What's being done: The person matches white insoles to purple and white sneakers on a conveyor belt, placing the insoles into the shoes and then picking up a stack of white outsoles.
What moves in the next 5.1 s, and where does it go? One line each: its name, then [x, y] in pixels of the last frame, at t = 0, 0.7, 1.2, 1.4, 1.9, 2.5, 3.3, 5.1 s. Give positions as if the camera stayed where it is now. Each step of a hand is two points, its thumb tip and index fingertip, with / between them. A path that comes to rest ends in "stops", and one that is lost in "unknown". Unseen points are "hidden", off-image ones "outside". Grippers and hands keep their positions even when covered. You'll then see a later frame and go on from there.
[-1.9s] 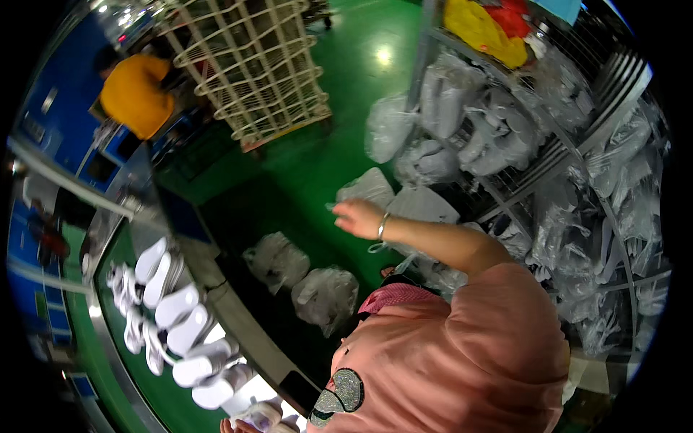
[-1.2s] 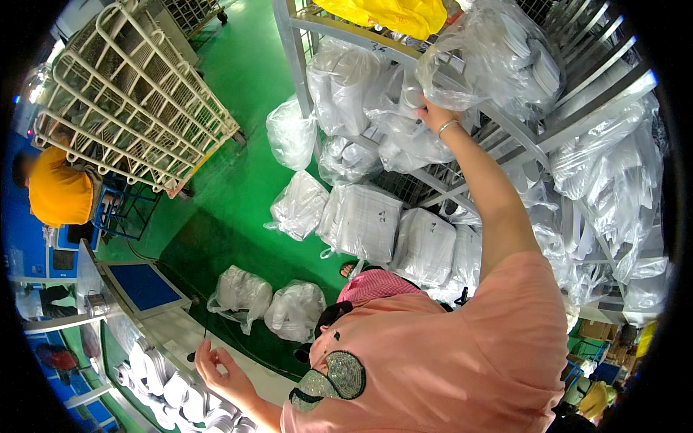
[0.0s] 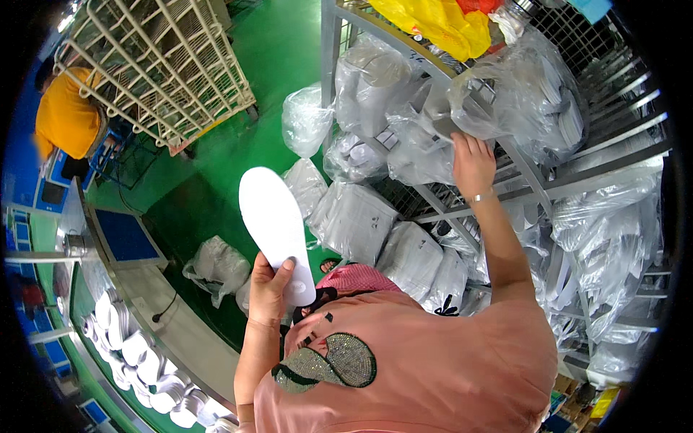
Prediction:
white insole with round sticker: [276, 229] [233, 321] [200, 424] [184, 419] [171, 418] stops
white insole with round sticker: [444, 124] [188, 324] outside outside outside outside outside outside
left hand: [292, 261]/[284, 244] [248, 334]/[236, 308] [209, 432]/[212, 418] outside outside outside stops
right hand: [458, 146]/[457, 134] [204, 304]/[181, 294] [196, 419]/[185, 415] [174, 411]/[168, 412] outside outside outside outside/[235, 432]

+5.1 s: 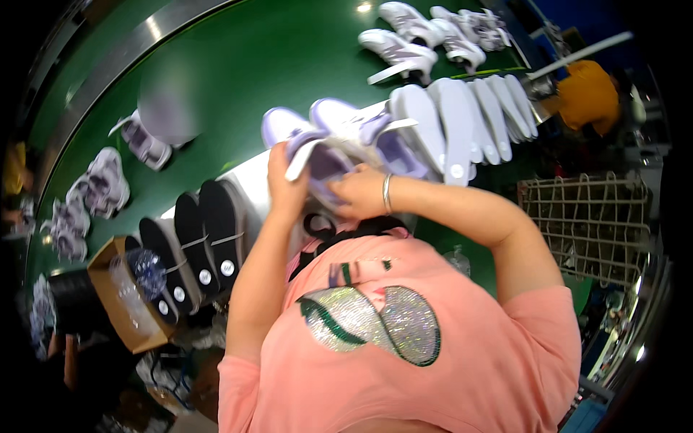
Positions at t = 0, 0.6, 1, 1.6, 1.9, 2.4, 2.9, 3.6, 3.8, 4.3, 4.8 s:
white insole with round sticker: [457, 130] [463, 130] [415, 198] [398, 169] [384, 167] [389, 170] [394, 173] [391, 183] [347, 170] hidden hidden
white insole with round sticker: [328, 173] [306, 172] [306, 172] [306, 172] [306, 172] [306, 172] [306, 172] hidden hidden hidden hidden
purple and white left sneaker: [305, 154] [286, 151] [286, 151] [286, 151] [286, 151] [286, 151] [286, 151] [285, 148] [276, 147] [194, 83] [207, 97]
purple and white right sneaker: [366, 136] [375, 144] [365, 157] [368, 159] [367, 158] [369, 157] [372, 157] [369, 161] [329, 153] [244, 85] [247, 86]
white and mauve right sneaker: [412, 23] [412, 23] [412, 23] [412, 23] [412, 23] [412, 23] [412, 23] [412, 23] [412, 23] [397, 23] [396, 30]
left hand: [303, 161]/[293, 141] [383, 134]/[368, 108] [373, 129]/[358, 130] [371, 136]/[357, 134] [373, 137]/[359, 134] [375, 136]/[363, 132] [376, 136]/[363, 133] [352, 166]/[319, 138] [335, 163]/[301, 129] [242, 82]/[222, 66] [321, 169]/[312, 151]
right hand: [346, 204]/[340, 190] [455, 132]/[471, 128] [399, 180]/[401, 179] [414, 196]/[421, 193] [389, 180]/[391, 176] [385, 175]/[384, 171] [407, 202]/[410, 197] [401, 185]/[399, 168] [360, 179]/[364, 167] [407, 57]/[406, 49] [409, 41]/[410, 38]

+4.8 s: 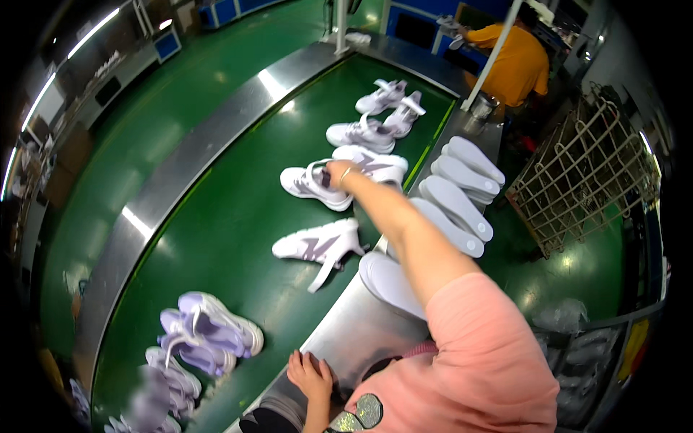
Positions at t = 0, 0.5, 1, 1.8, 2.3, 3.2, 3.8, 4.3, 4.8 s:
white and mauve left sneaker: [317, 244] [309, 249] [311, 231] [317, 355] [332, 354] [339, 346] [339, 342] [341, 336] [344, 334]
white and mauve right sneaker: [315, 185] [317, 193] [307, 196] [346, 367] stops
white insole with round sticker: [392, 284] [392, 284] [392, 284] [392, 284] [405, 260] [360, 333] [356, 327] [360, 327] [364, 327]
left hand: [322, 363]/[307, 354] [327, 357]/[311, 349] [327, 352]/[313, 345] [340, 347]/[312, 335] [317, 332]/[311, 327] [324, 326]/[321, 323] [327, 324]/[325, 319] [323, 318]/[323, 316] [327, 318]/[327, 315]
right hand: [333, 184]/[333, 178] [348, 246]/[335, 232] [338, 214]/[337, 205] [352, 336]/[356, 327] [411, 281]/[418, 265] [386, 345]/[382, 332] [371, 334]/[368, 331] [358, 334]/[358, 327] [382, 336]/[375, 329]

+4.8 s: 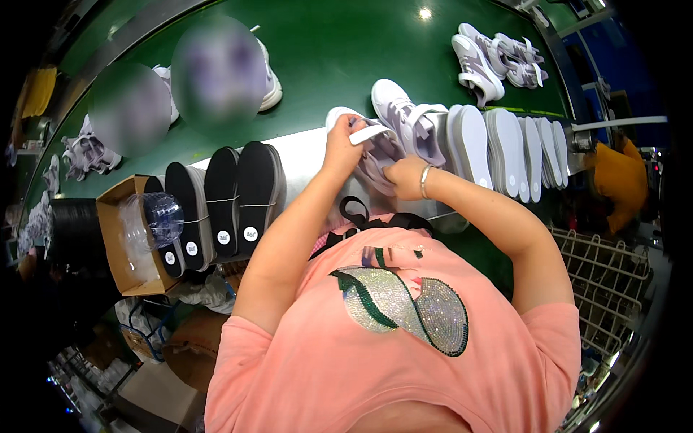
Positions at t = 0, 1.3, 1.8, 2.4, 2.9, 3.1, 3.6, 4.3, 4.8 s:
white and mauve left sneaker: [365, 149] [372, 135] stops
white and mauve right sneaker: [408, 121] [409, 122] [416, 133] [413, 143] [414, 155] [417, 160] [422, 164] [426, 164] [428, 164]
white insole with round sticker: [507, 149] [507, 149] [507, 149] [501, 143] [456, 200] [475, 207] [443, 181] hidden hidden
left hand: [364, 122]/[364, 123] [133, 214]/[121, 213] [426, 157]/[427, 111] [416, 147]/[418, 134] [434, 148]/[421, 142] [439, 144]/[421, 143] [436, 139]/[420, 141] stops
right hand: [390, 186]/[388, 177] [443, 164]/[448, 151] [472, 159]/[480, 145] [504, 147]/[505, 154] [453, 189]/[455, 199] [463, 194]/[464, 205] [458, 200]/[462, 191] [430, 183]/[430, 181] [442, 186]/[443, 186]

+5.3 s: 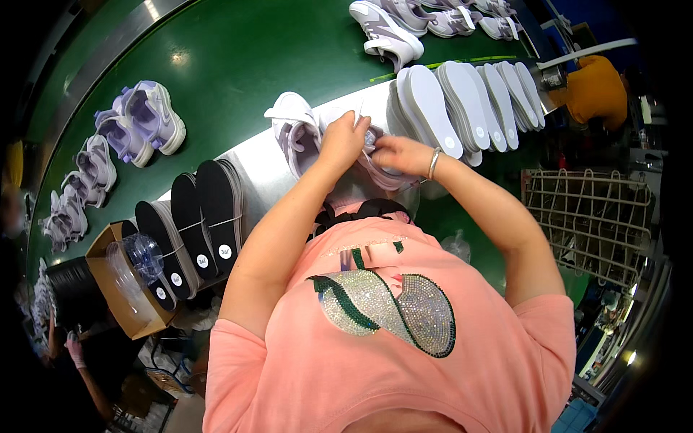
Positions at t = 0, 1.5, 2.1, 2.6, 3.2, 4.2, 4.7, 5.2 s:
white and mauve left sneaker: [296, 133] [296, 133] [305, 129] [195, 81] [193, 103] stops
white and mauve right sneaker: [369, 146] [380, 136] [351, 126] [230, 75] [220, 81] stops
white and mauve left sneaker: [387, 32] [387, 32] [387, 32] [372, 27] [373, 33] [346, 125] [348, 127] [352, 125]
white and mauve right sneaker: [403, 13] [403, 13] [403, 13] [403, 13] outside [411, 94] stops
white insole with round sticker: [433, 110] [433, 110] [433, 110] [433, 110] [433, 110] [433, 110] [433, 110] [443, 94]
left hand: [367, 119]/[358, 124] [119, 267]/[107, 273] [360, 146]/[332, 115] [231, 82]/[207, 66] [305, 146]/[299, 134] [349, 142]/[336, 146] [321, 114]/[310, 109] [376, 152]/[366, 124]
right hand: [377, 161]/[375, 160] [406, 178]/[397, 159] [357, 188]/[363, 173] [379, 61]/[382, 37] [392, 34]/[391, 34] [376, 175]/[374, 160] [378, 171]/[377, 164] [436, 110]/[450, 98]

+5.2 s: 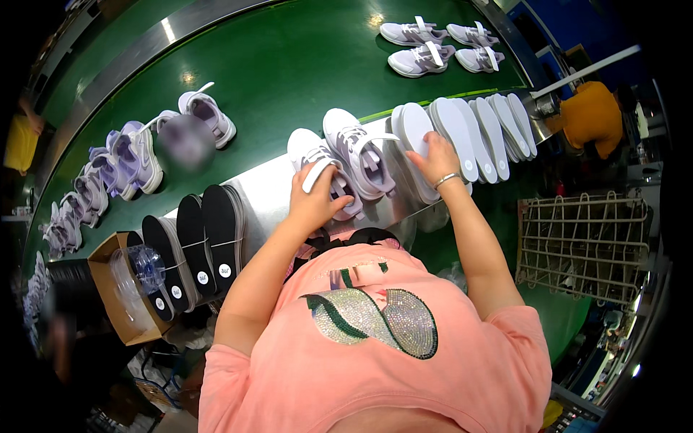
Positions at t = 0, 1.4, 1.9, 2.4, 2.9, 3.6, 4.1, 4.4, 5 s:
white and mauve left sneaker: [322, 171] [328, 172] [330, 169] [331, 168] [336, 169] [320, 170] stops
white and mauve right sneaker: [358, 153] [358, 153] [358, 153] [358, 153] [358, 153] [333, 151] [358, 148] [375, 138] [395, 135]
white insole with round sticker: [420, 135] [347, 177] [348, 180] [350, 184] [351, 187] [342, 190] [336, 193] [331, 195] hidden
left hand: [346, 197]/[336, 169] [331, 153]/[329, 151] [330, 146]/[329, 151] [331, 146]/[330, 151] [334, 147]/[333, 153] [337, 157]/[312, 133] [139, 232]/[136, 225] [221, 175]/[193, 158] [381, 154]/[378, 138]
right hand: [412, 152]/[427, 139] [360, 193]/[359, 190] [346, 186]/[350, 185] [347, 184]/[350, 181] [361, 201]/[362, 197] [373, 163]/[372, 171] [407, 178]/[409, 162] [395, 185]/[395, 172] [454, 140]/[469, 136]

